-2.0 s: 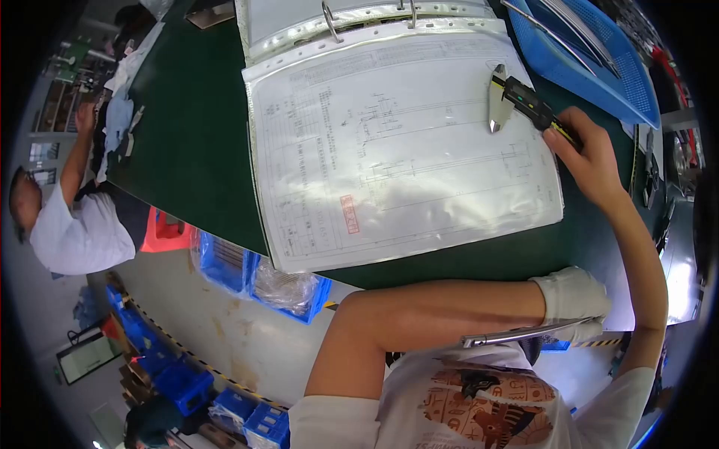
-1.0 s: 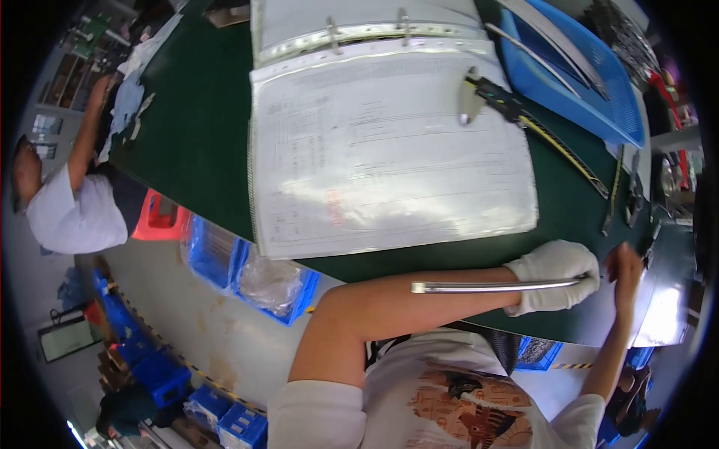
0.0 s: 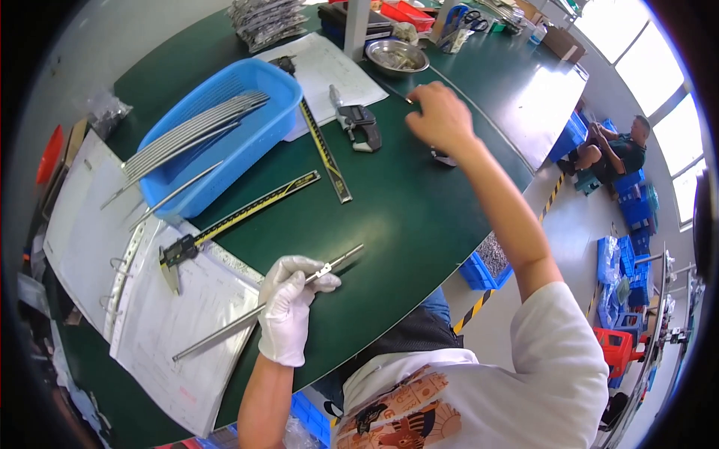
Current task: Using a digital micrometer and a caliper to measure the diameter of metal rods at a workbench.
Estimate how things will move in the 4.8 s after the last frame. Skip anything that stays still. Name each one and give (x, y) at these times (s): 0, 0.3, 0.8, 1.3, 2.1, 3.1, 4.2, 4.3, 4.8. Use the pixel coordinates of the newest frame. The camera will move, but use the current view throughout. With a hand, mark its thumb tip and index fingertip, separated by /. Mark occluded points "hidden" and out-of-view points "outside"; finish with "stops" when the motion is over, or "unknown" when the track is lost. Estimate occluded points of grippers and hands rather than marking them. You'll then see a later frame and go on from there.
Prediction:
black and silver digital micrometer: (443, 156) (446, 129) (449, 140) (393, 127) (343, 198) (340, 237) (340, 243) (338, 243) (334, 245)
slim steel rod: (270, 304) (265, 299) (264, 297) (265, 287) (244, 287) (268, 306) (274, 307) stops
left hand: (297, 272)/(314, 269) (299, 271)/(315, 265) (303, 276)/(314, 269) (294, 249)/(342, 248) (296, 278)/(326, 273) (296, 301)/(324, 307) (296, 310)/(319, 317) stops
right hand: (415, 116)/(420, 101) (450, 133)/(454, 119) (453, 145)/(453, 124) (421, 136)/(440, 134) (365, 121)/(336, 193) (349, 157)/(320, 243) (362, 163)/(327, 249) (359, 165)/(329, 247) (344, 172)/(318, 249)

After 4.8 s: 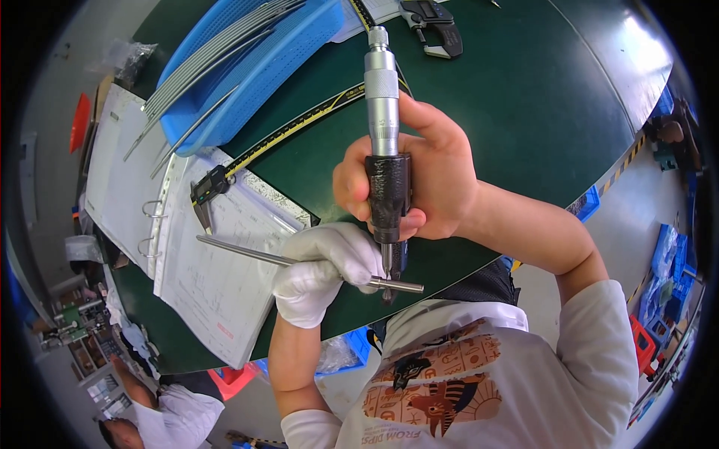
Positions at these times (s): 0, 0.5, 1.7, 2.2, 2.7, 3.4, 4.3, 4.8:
black and silver digital micrometer: (388, 185) (389, 186) (370, 194) (395, 188) (455, 136) (464, 189) (466, 171) (467, 171)
slim steel rod: (306, 266) (304, 266) (304, 268) (290, 260) (257, 188) (245, 195) (253, 188) (252, 191)
left hand: (326, 272)/(354, 280) (329, 271)/(357, 280) (306, 288)/(325, 240) (328, 271)/(358, 276) (361, 235)/(394, 235) (318, 204)/(345, 211) (327, 189)/(346, 194) (315, 185)/(337, 193)
right hand: (404, 87)/(360, 198) (412, 82)/(363, 202) (377, 104)/(338, 194) (426, 83)/(373, 203) (477, 52)/(442, 135) (508, 166)/(446, 195) (496, 140)/(456, 166) (505, 149)/(453, 156)

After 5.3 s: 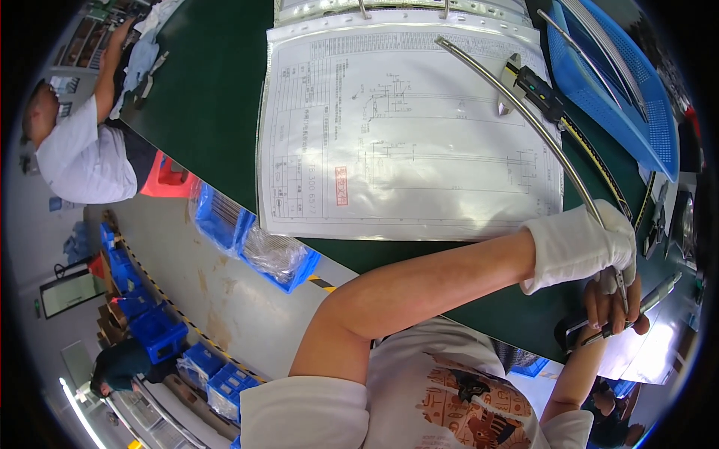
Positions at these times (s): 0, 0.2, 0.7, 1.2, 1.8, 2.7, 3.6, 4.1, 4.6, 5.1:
black and silver digital micrometer: (622, 323) (623, 321) (621, 322) (619, 323) (618, 324) (647, 354) hidden hidden hidden hidden
slim steel rod: (555, 149) (555, 149) (559, 147) (561, 147) (563, 144) (683, 164) hidden hidden hidden hidden
left hand: (627, 259)/(625, 278) (626, 258)/(625, 276) (627, 257)/(624, 276) (613, 279)/(623, 279) (621, 260)/(619, 276) unknown
right hand: (641, 332)/(632, 314) (641, 331)/(632, 313) (641, 331)/(630, 315) (636, 331)/(625, 317) (637, 333)/(625, 318) (660, 378)/(654, 344) unknown

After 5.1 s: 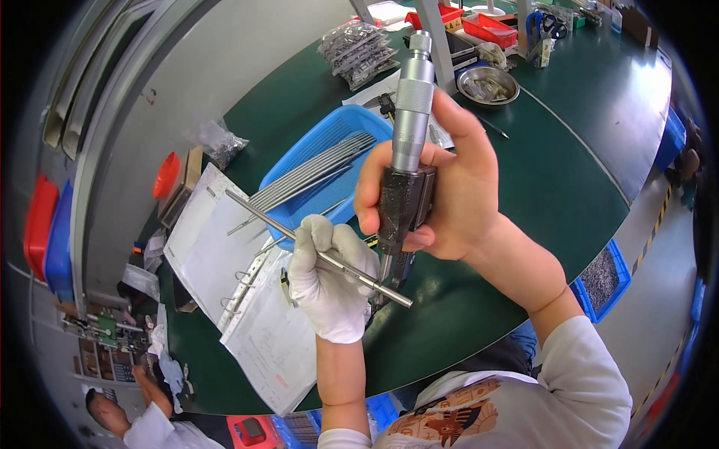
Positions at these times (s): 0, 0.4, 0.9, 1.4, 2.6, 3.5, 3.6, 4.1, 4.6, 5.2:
black and silver digital micrometer: (404, 196) (389, 196) (391, 193) (396, 199) (404, 196) (402, 197) (400, 199) (474, 119) (509, 82) (475, 67)
slim steel rod: (317, 249) (315, 250) (320, 246) (311, 250) (307, 246) (310, 242) (312, 240) (266, 236) (296, 198) hidden
left hand: (292, 233)/(319, 243) (292, 228)/(315, 240) (292, 232)/(316, 203) (284, 226)/(309, 243) (280, 226)/(306, 239) (296, 226)/(308, 198) (298, 223)/(317, 192) (278, 234)/(288, 250) (283, 213)/(276, 215) (305, 221)/(305, 215)
right hand: (447, 84)/(370, 196) (424, 94)/(348, 202) (417, 105)/(351, 193) (420, 96)/(356, 197) (443, 94)/(367, 197) (419, 103)/(368, 205) (413, 105)/(361, 204) (509, 63)/(443, 87) (531, 52)/(484, 49) (513, 47)/(488, 38)

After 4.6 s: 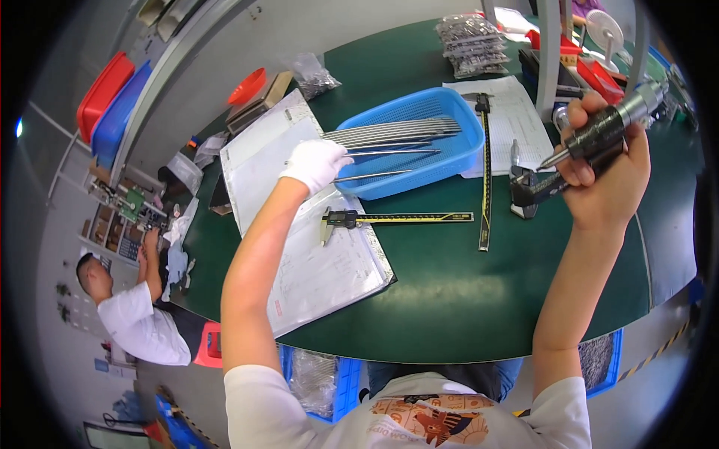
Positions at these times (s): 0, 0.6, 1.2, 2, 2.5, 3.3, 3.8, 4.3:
black and silver digital micrometer: (595, 135) (572, 108) (563, 110) (510, 187) (491, 200) (485, 203) (480, 204) (471, 199)
slim steel rod: hidden hidden (381, 136) (400, 188) (409, 197) (412, 197) (408, 199) (394, 202)
left hand: (347, 162)/(339, 161) (364, 177)/(366, 172) (355, 155)/(348, 149) (381, 173)/(395, 194) (391, 180)/(410, 204) (394, 182)/(414, 208) (392, 181)/(410, 205) (388, 184)/(403, 204)
right hand: (624, 117)/(584, 94) (612, 107)/(593, 87) (604, 108)/(582, 83) (579, 116)/(479, 159) (549, 122)/(458, 179) (559, 125)/(456, 187) (565, 125)/(452, 188) (535, 120)/(434, 185)

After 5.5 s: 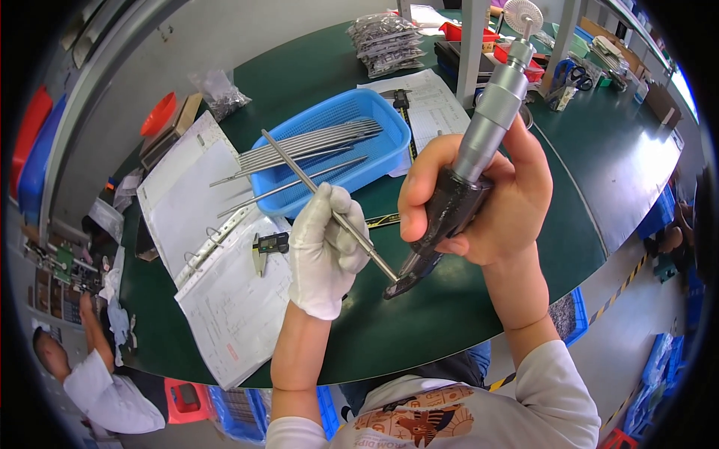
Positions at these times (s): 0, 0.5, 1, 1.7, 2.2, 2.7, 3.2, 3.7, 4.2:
black and silver digital micrometer: (455, 202) (447, 201) (436, 204) (564, 151) (577, 136) (574, 125) (563, 128) (530, 118) (404, 124)
slim steel rod: (329, 207) (330, 207) (332, 208) (291, 162) (318, 179) (318, 179) (318, 179) (318, 179) hidden
slim steel rod: hidden hidden hidden hidden hidden (305, 161) (309, 161) (284, 117) hidden
left hand: (318, 186)/(339, 206) (319, 188)/(339, 207) (310, 193)/(330, 208) (254, 189)/(248, 192) (281, 150)/(272, 155) (289, 158)/(283, 155) (295, 171)/(280, 159) (269, 135)/(259, 135) (294, 182)/(281, 162)
right hand: (515, 103)/(424, 190) (512, 104)/(396, 200) (486, 104)/(380, 206) (608, 105)/(559, 114) (618, 105)/(578, 95) (609, 102)/(570, 85) (603, 102)/(560, 93) (559, 82)/(511, 88) (392, 151)/(393, 136)

